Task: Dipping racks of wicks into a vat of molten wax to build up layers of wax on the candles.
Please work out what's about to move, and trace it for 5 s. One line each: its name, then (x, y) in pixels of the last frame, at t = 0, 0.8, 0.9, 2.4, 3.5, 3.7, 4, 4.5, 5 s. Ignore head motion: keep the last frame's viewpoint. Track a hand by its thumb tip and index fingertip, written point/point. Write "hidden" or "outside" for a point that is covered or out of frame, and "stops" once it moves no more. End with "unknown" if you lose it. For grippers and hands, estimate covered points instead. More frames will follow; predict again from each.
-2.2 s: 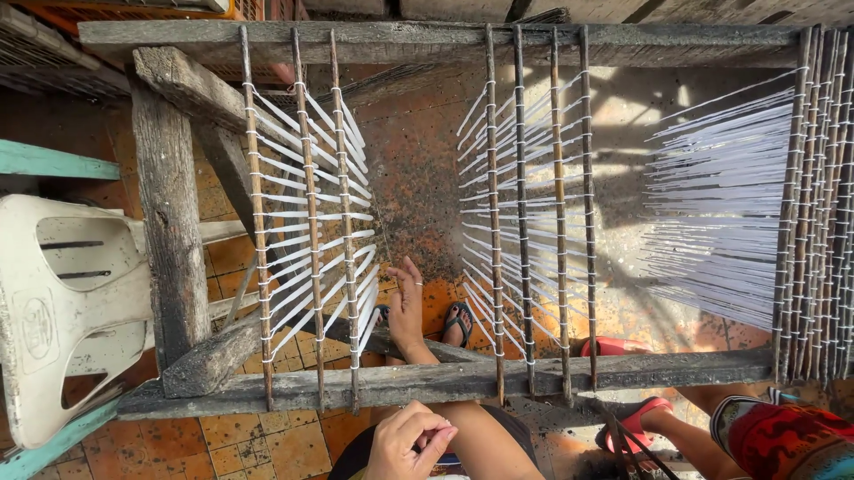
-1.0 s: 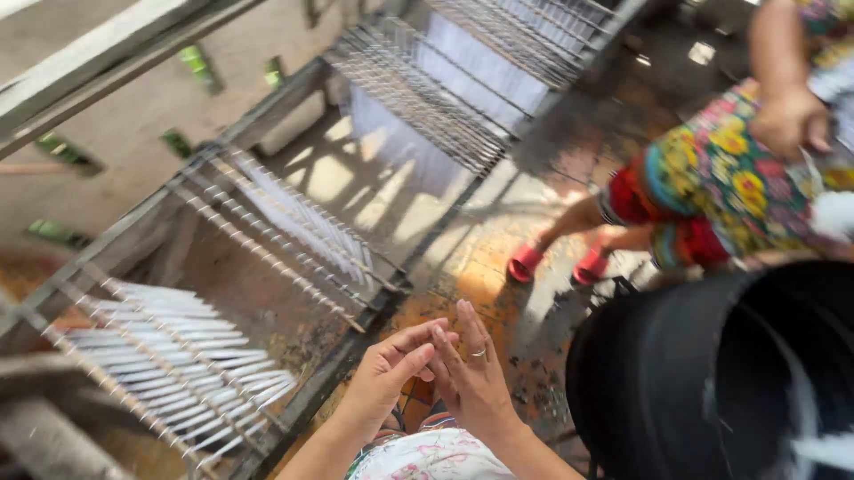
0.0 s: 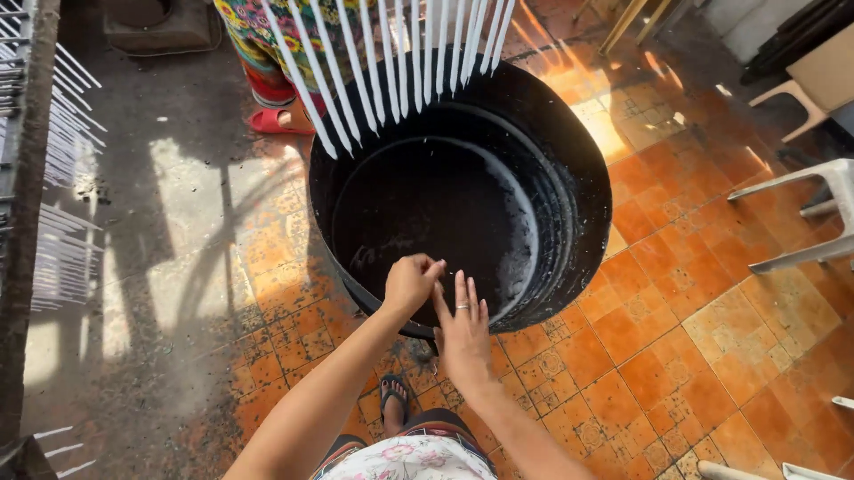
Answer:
wooden rod with hanging wax-coated wicks: outside outside outside outside outside outside (376, 334) (530, 185) (537, 100)
left hand: (445, 267)/(442, 277) (60, 449)/(76, 460) outside outside outside outside (344, 429)/(350, 379) (498, 209)/(481, 191) (514, 101)/(508, 96)
right hand: (440, 329)/(434, 284) (193, 408)/(164, 392) (157, 411)/(161, 411) outside (213, 390)/(198, 351) (313, 339)/(295, 300) (483, 299)/(473, 269) (636, 197)/(631, 176) (643, 110)/(635, 99)

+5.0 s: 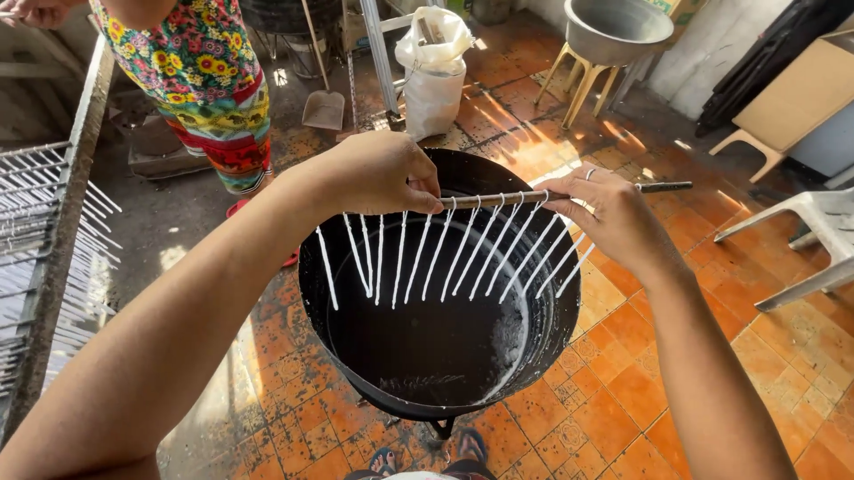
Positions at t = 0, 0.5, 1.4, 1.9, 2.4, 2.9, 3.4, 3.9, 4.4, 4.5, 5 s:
wooden rod with hanging wax-coated wicks: (464, 201) (478, 188) (494, 222) (490, 221) (455, 242) (447, 241) (457, 242) (458, 245) (456, 251) (456, 253) (464, 266)
left hand: (439, 207)/(438, 202) (469, 200)/(465, 196) (487, 233)/(481, 229) (485, 230)/(478, 223) (454, 249)/(448, 243) (443, 247)/(440, 240) (453, 247)/(449, 240) (455, 251)/(451, 244) (452, 257)/(450, 247) (457, 254)/(450, 241) (415, 280)/(412, 275)
right hand: (550, 201)/(543, 193) (545, 182)/(536, 170) (416, 328)/(420, 329) (414, 363)/(412, 356) (508, 229)/(502, 216) (501, 230)/(494, 219) (496, 237)/(488, 222) (503, 241)/(494, 230) (523, 239)/(515, 234) (521, 242)/(513, 236) (528, 252)/(520, 248)

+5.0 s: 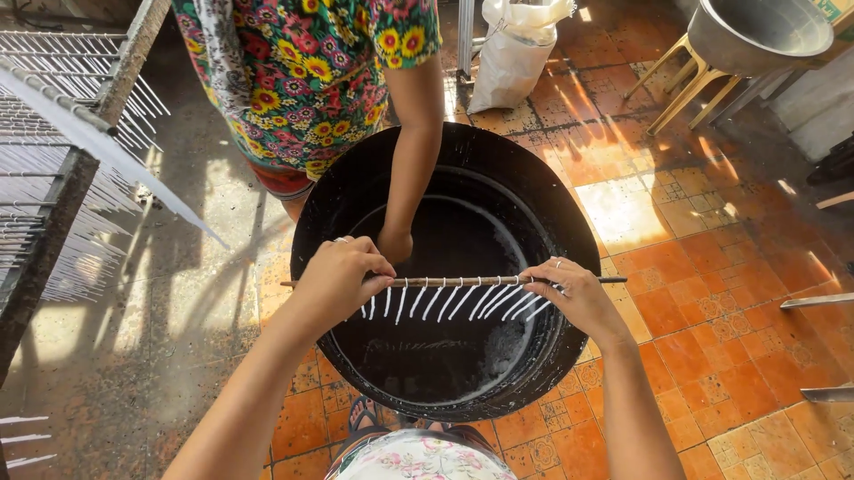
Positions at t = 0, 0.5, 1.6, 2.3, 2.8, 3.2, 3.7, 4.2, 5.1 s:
wooden rod with hanging wax-coated wicks: (451, 281) (454, 287) (450, 303) (448, 304) (451, 303) (445, 313) (444, 318) (444, 319) (448, 328)
left hand: (391, 283)/(389, 277) (375, 293)/(373, 280) (421, 305)/(423, 290) (406, 311)/(407, 294) (406, 312)/(407, 299) (425, 323)/(426, 312) (424, 326)/(421, 320) (423, 327)/(422, 320) (434, 336)/(430, 337)
right hand: (529, 286)/(523, 278) (531, 293)/(523, 286) (519, 309)/(517, 302) (517, 312)/(513, 306) (519, 311)/(515, 305) (512, 318)/(508, 313) (511, 325)/(506, 318) (506, 323)/(505, 313) (485, 366)/(497, 392)

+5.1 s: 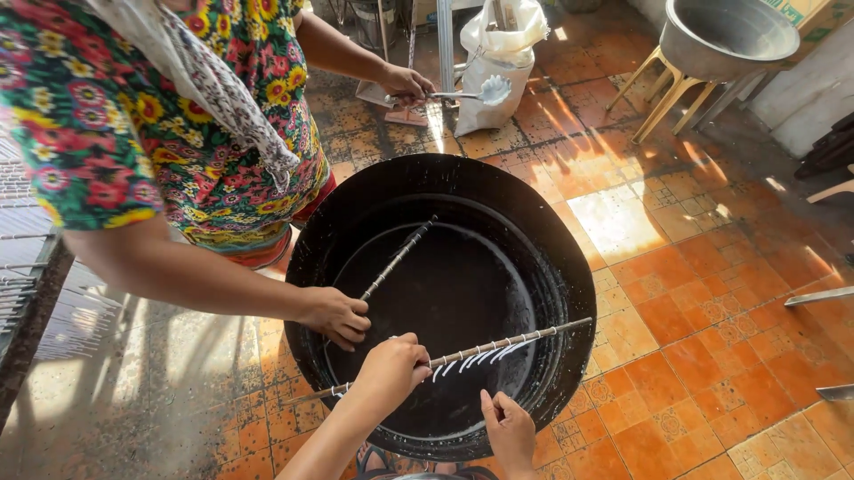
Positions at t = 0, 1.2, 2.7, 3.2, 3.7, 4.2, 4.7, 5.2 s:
wooden rod with hanging wax-coated wicks: (440, 361) (449, 369) (458, 369) (460, 363) (464, 364) (428, 323) (408, 289) (415, 333)
left hand: (427, 371)/(423, 371) (437, 377)/(434, 380) (449, 376)/(445, 379) (449, 372)/(443, 373) (442, 375)/(437, 375) (419, 334)/(413, 330) (399, 295)/(394, 296) (401, 342)/(404, 338)
right hand: (483, 396)/(497, 423) (499, 400)/(489, 431) (567, 391)/(543, 413) (566, 379)/(547, 404) (527, 392)/(519, 421) (499, 391)/(499, 421) (501, 388)/(511, 416) (501, 384)/(502, 413)

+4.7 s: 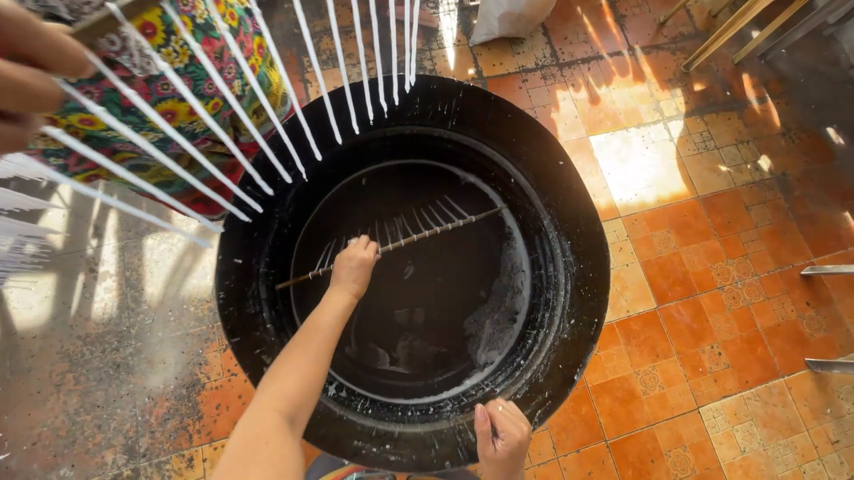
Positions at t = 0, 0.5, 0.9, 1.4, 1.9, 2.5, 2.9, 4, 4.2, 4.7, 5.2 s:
wooden rod with hanging wax-coated wicks: (388, 248) (398, 288) (401, 283) (402, 283) (390, 261) (392, 301) (410, 306) (404, 295) (396, 263) (387, 249) (384, 279)
left hand: (377, 255)/(371, 256) (382, 297)/(385, 293) (381, 293)/(387, 286) (380, 295)/(389, 285) (374, 264)/(374, 270) (368, 311)/(364, 298) (382, 307)/(372, 279) (383, 298)/(386, 288) (382, 276)/(379, 269) (377, 257)/(370, 258) (382, 285)/(378, 284)
right hand: (482, 404)/(490, 436) (483, 398)/(480, 428) (487, 402)/(478, 432) (486, 397)/(477, 427) (475, 399)/(476, 434) (472, 314)/(467, 290) (492, 310)/(483, 292) (488, 322)/(481, 301) (466, 384)/(458, 369) (459, 397)/(464, 379) (456, 388)/(461, 373)

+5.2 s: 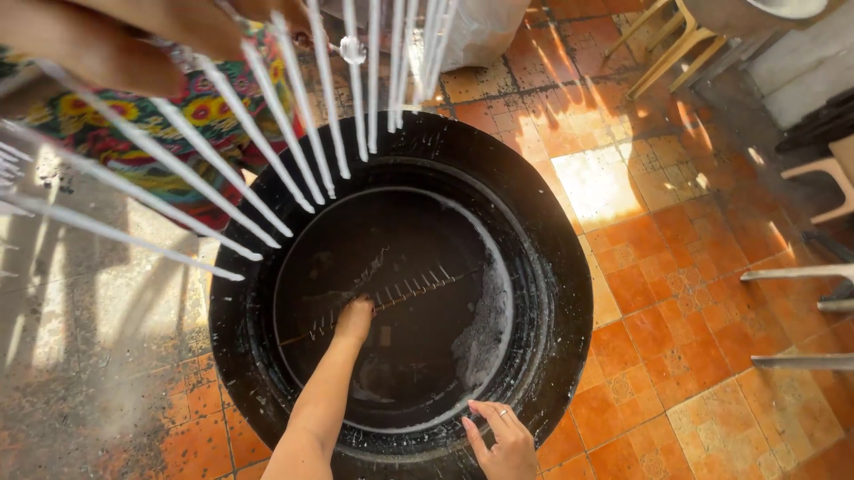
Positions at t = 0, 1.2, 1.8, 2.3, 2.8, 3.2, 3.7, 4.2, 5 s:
wooden rod with hanging wax-coated wicks: (375, 308) (437, 393) (457, 418) (456, 434) (467, 446) (459, 434) (416, 354) (386, 288) (391, 289)
left hand: (373, 314)/(369, 314) (414, 402)/(401, 389) (349, 454)/(344, 428) outside/(286, 462) (420, 479)/(423, 462) (437, 452)/(434, 441) (407, 365)/(402, 360) (381, 295)/(373, 295) (384, 295)/(376, 295)
right hand: (465, 418)/(468, 403) (490, 403)/(484, 389) (511, 416)/(507, 401) (514, 419)/(509, 404) (509, 430)/(506, 413) (486, 437)/(486, 424) (477, 437)/(477, 416) (478, 421)/(473, 409) (476, 424)/(472, 414)

